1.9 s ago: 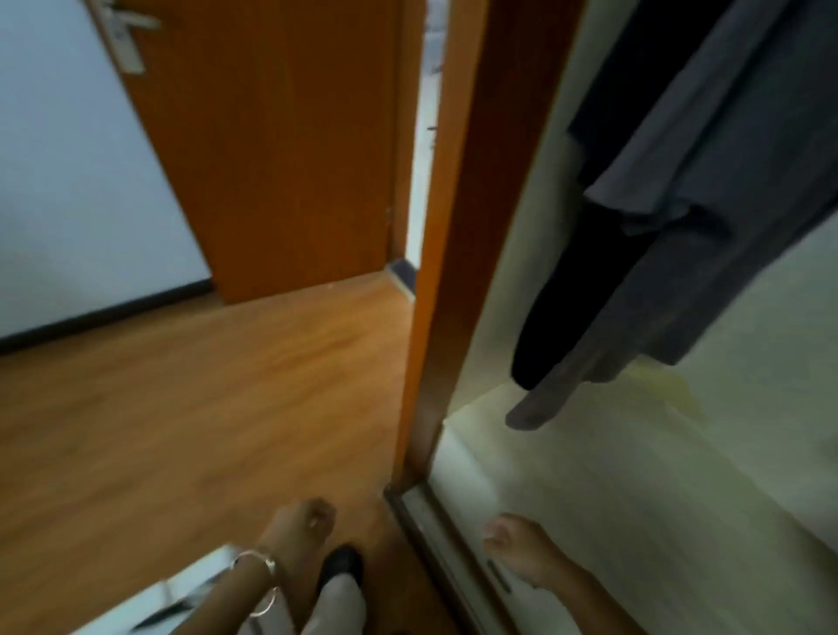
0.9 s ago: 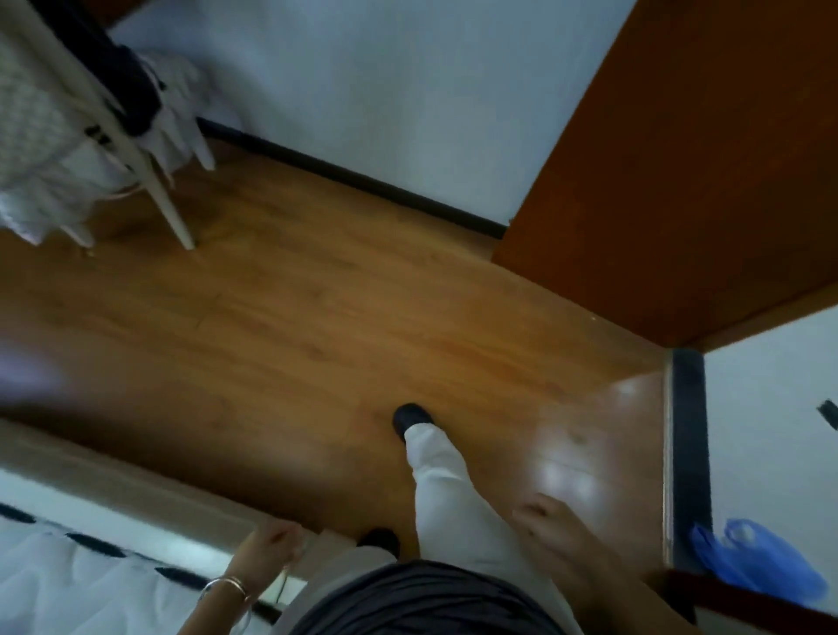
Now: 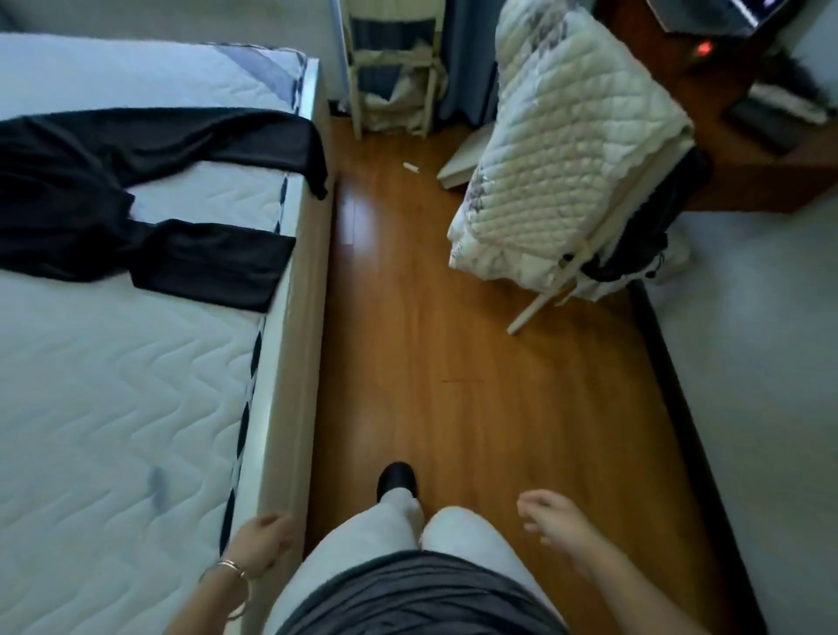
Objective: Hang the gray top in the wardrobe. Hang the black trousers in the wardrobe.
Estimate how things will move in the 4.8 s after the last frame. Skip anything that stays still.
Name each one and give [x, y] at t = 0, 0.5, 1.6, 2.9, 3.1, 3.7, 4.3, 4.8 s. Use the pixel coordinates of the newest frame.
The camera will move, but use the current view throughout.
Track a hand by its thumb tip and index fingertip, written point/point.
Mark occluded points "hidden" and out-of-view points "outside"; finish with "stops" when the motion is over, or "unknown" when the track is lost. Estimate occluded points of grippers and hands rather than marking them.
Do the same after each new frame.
black drawstring trousers on purple hanger: [92, 196] [92, 196] [92, 196] [90, 201] [85, 190] [38, 87] outside [53, 52]
left hand: [291, 519]/[293, 524] [304, 368]/[308, 378] [225, 253]/[233, 262] [46, 213]/[32, 231] [56, 218]/[30, 227] outside outside unknown
right hand: [521, 500]/[515, 499] [482, 307]/[481, 313] [304, 136]/[307, 145] outside outside outside outside outside

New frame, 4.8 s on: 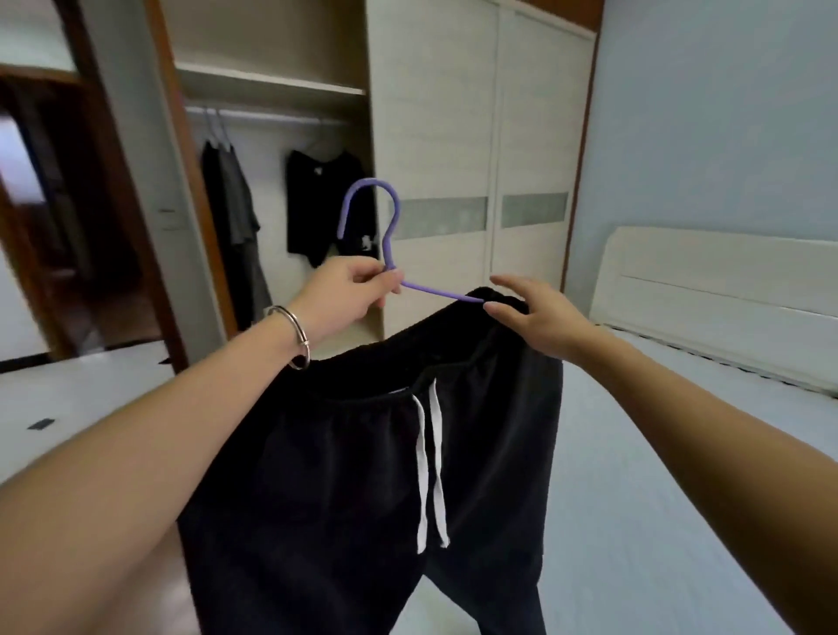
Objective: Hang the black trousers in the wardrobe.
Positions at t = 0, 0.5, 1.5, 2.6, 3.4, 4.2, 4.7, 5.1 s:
black drawstring trousers on purple hanger: [393, 491] [209, 433] [139, 359] [228, 292] [283, 262] [333, 232] [327, 221] [326, 208]
left hand: [405, 267]/[404, 293] [101, 232]/[106, 253] [5, 252]/outside [156, 219]/[164, 223] [277, 196]/[284, 197] [307, 169]/[309, 172] [296, 165]/[294, 170] [292, 151]/[292, 156]
right hand: [483, 301]/[483, 276] [189, 243]/[196, 247] [116, 218]/[120, 222] [196, 198]/[196, 208] [277, 175]/[275, 183] [333, 176]/[339, 179] [335, 174]/[337, 175] [320, 162]/[321, 166]

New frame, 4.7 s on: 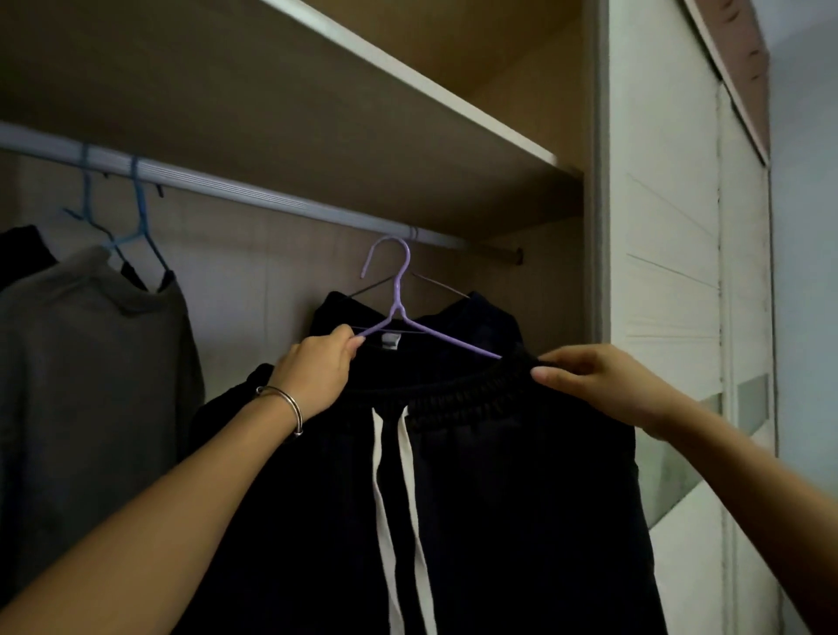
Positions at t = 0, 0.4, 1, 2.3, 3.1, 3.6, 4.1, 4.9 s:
gray top on blue hanger: [92, 419] [92, 419] [92, 419] [92, 419] [92, 419] [92, 419] [92, 419] [22, 461]
black drawstring trousers on purple hanger: [432, 517] [410, 452] [428, 388] [390, 402] [452, 396] [457, 413] [472, 437] hidden
black printed shorts on hanger: [426, 334] [426, 334] hidden [475, 376] [530, 380] [541, 582] stops
left hand: [356, 331]/[343, 348] [334, 289]/[329, 302] [387, 280]/[376, 277] [427, 294]/[422, 297] [481, 293]/[470, 294] [499, 290]/[473, 281] [461, 358]/[450, 353] outside
right hand: [528, 372]/[523, 373] [454, 323]/[452, 338] [418, 267]/[425, 275] [451, 299]/[455, 307] [508, 303]/[507, 304] [521, 291]/[519, 293] [499, 305]/[498, 294] [121, 238]/[128, 243]

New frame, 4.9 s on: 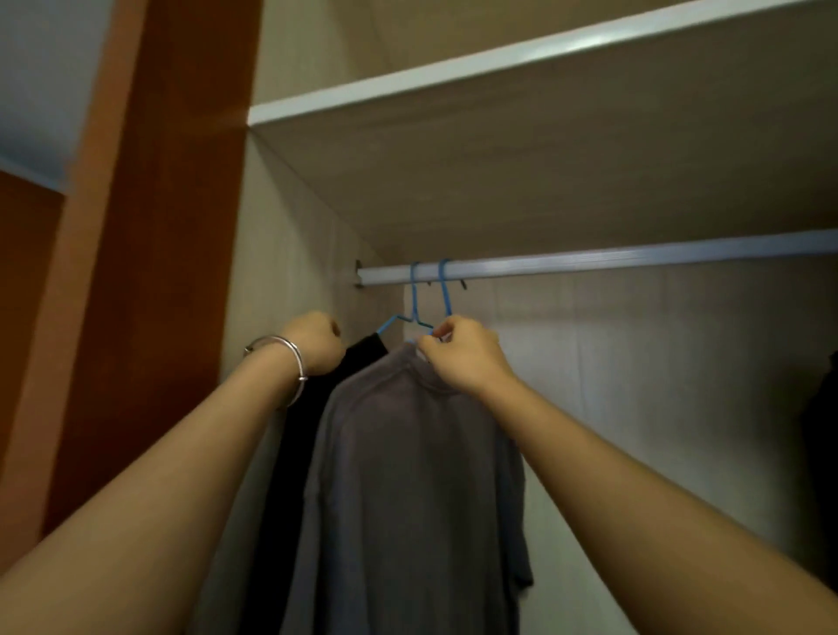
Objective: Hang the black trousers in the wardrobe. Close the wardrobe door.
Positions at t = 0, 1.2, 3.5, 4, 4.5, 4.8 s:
gray top on blue hanger: [412, 504] [401, 557] outside stops
black top on blue hanger: [295, 458] [328, 544] hidden hidden outside outside
left hand: [335, 341]/[335, 337] [346, 390]/[336, 386] unknown
right hand: [418, 336]/[428, 338] [371, 378]/[391, 364] unknown

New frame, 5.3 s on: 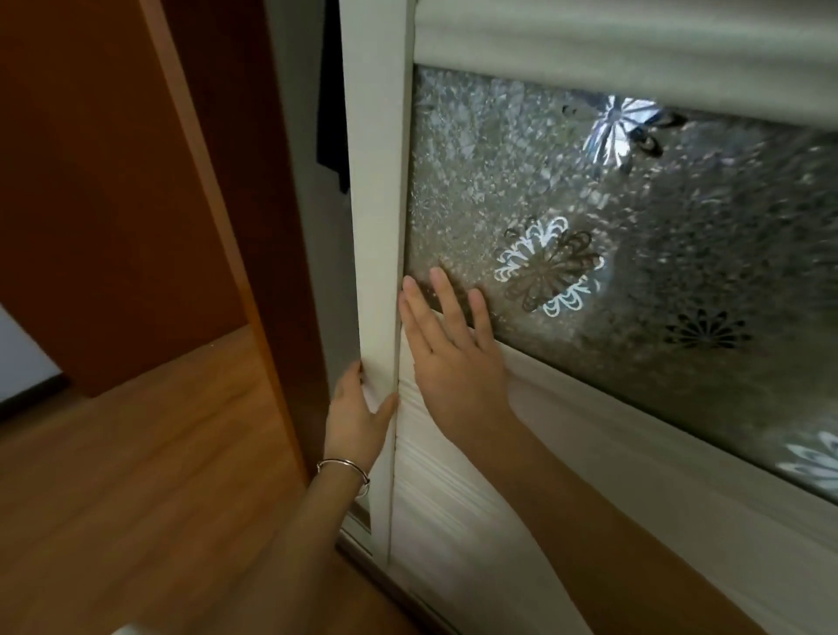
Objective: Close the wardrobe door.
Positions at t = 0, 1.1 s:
white sliding wardrobe door: [589, 288] [442, 213]
left hand: [397, 391]/[361, 354] [274, 298]/[277, 295]
right hand: [440, 325]/[419, 284] [272, 279]/[261, 224]

